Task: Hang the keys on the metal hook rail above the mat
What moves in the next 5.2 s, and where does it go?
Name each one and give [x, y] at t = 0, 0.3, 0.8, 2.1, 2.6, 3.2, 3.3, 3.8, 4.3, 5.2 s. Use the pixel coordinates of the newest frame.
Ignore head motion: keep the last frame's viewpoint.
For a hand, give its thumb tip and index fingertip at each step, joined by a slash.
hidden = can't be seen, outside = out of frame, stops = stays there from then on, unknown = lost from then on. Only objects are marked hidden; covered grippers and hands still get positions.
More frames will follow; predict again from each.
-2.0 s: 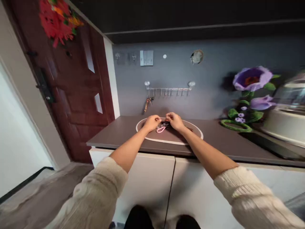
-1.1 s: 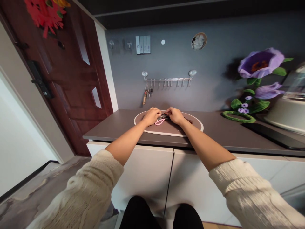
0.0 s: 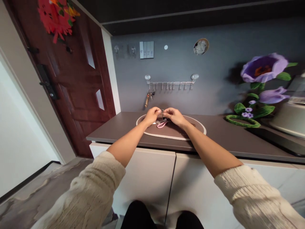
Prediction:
small silver keys on a ring: [163, 114] [164, 114] [164, 114] [157, 92] [156, 94] stops
left hand: [160, 111]/[161, 112] [161, 111]/[162, 112] [162, 112]/[163, 114] [153, 112]/[154, 114] [153, 113]/[155, 115] [153, 113]/[155, 115] [153, 113]/[155, 114] [160, 114]/[161, 115] [166, 122]/[164, 125] [163, 119]/[162, 122]
right hand: [163, 114]/[163, 113] [163, 112]/[164, 113] [165, 112]/[166, 114] [161, 90]/[159, 90] [160, 90]/[159, 90] [160, 94]/[158, 93] [160, 94]/[159, 93] [166, 99]/[165, 98] [173, 112]/[172, 112] [172, 115]/[170, 114]

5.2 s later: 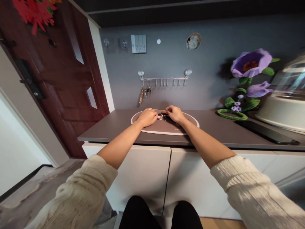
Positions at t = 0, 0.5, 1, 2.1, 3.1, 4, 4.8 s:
keys with pink loop strap: [160, 116] [159, 113] [157, 109] [160, 106] [162, 109] [158, 111] [154, 102]
left hand: [157, 115]/[157, 119] [154, 109]/[154, 111] [152, 104]/[154, 106] [154, 103]/[154, 103] [161, 115]/[159, 109] [156, 104]/[157, 107] [149, 104]/[151, 106]
right hand: [167, 111]/[165, 110] [166, 111]/[164, 110] [161, 109]/[159, 109] [164, 105]/[163, 106] [167, 103]/[167, 104] [162, 105]/[162, 107] [157, 96]/[159, 97]

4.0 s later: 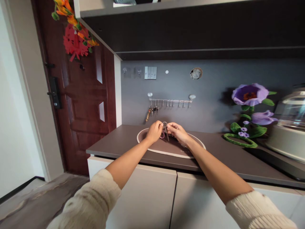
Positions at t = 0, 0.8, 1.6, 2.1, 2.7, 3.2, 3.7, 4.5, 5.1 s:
keys with pink loop strap: [164, 130] [160, 122] [159, 111] [159, 113] stops
left hand: [162, 124]/[163, 126] [155, 123]/[157, 125] [156, 125]/[157, 128] [155, 125]/[157, 128] [155, 125]/[157, 128] [155, 126]/[156, 128] [159, 131]/[159, 132] [160, 136]/[160, 138] [160, 130]/[161, 132]
right hand: [168, 126]/[167, 127] [163, 116]/[165, 117] [164, 107]/[164, 106] [164, 110]/[163, 109] [164, 112]/[166, 111] [169, 116]/[168, 114] [168, 129]/[167, 127] [168, 133]/[165, 133] [165, 134]/[163, 133]

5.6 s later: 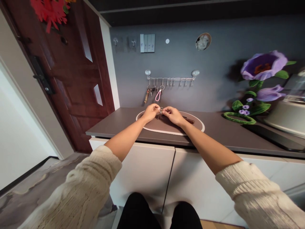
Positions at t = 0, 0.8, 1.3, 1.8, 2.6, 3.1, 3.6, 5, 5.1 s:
bunch of silver keys: [160, 113] [164, 113] [166, 103] [167, 90] [167, 92] stops
left hand: [160, 108]/[160, 109] [160, 109]/[161, 111] [160, 110]/[160, 114] [161, 111]/[161, 115] [161, 111]/[161, 115] [161, 112]/[160, 116] [160, 113]/[159, 116] [165, 115]/[164, 115] [165, 115]/[164, 116]
right hand: [162, 112]/[162, 112] [166, 109]/[167, 110] [169, 100]/[170, 102] [170, 85]/[170, 85] [170, 87]/[170, 87] [169, 90]/[168, 90] [171, 96]/[171, 95] [173, 109]/[171, 108] [173, 110]/[171, 109]

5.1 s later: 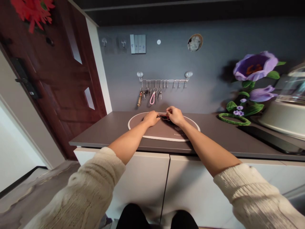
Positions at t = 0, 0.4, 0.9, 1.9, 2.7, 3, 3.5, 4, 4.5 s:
black-headed key on a ring: [163, 117] [163, 117] [162, 116] [162, 114] [166, 105] [168, 94] [165, 90] [165, 93] [164, 93]
left hand: [160, 118]/[159, 119] [157, 117]/[157, 120] [157, 113]/[159, 115] [160, 110]/[163, 111] [160, 111]/[162, 113] [161, 111]/[162, 114] stops
right hand: [168, 112]/[165, 111] [168, 113]/[165, 112] [167, 113]/[165, 113] [164, 111]/[164, 113] [168, 102]/[168, 104] [170, 91]/[169, 92] [167, 87]/[166, 87] [167, 90]/[167, 90] [166, 92]/[165, 92]

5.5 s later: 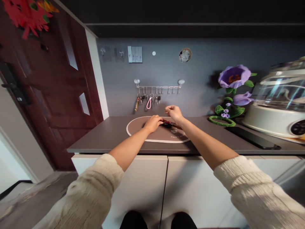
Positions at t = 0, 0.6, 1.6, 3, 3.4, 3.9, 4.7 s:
keys with red cord: [167, 123] [167, 123] [164, 122] [165, 116] [167, 116] [169, 114] [168, 113]
left hand: [163, 122]/[163, 122] [162, 123]/[164, 123] [160, 121]/[161, 123] [156, 112]/[158, 112] [155, 112]/[158, 112] [161, 116]/[163, 117] [165, 119]/[165, 119]
right hand: [166, 109]/[165, 109] [165, 117]/[164, 116] [167, 117]/[164, 117] [165, 111]/[166, 113] [170, 109]/[168, 110] [170, 106]/[170, 107] [168, 110]/[168, 105]

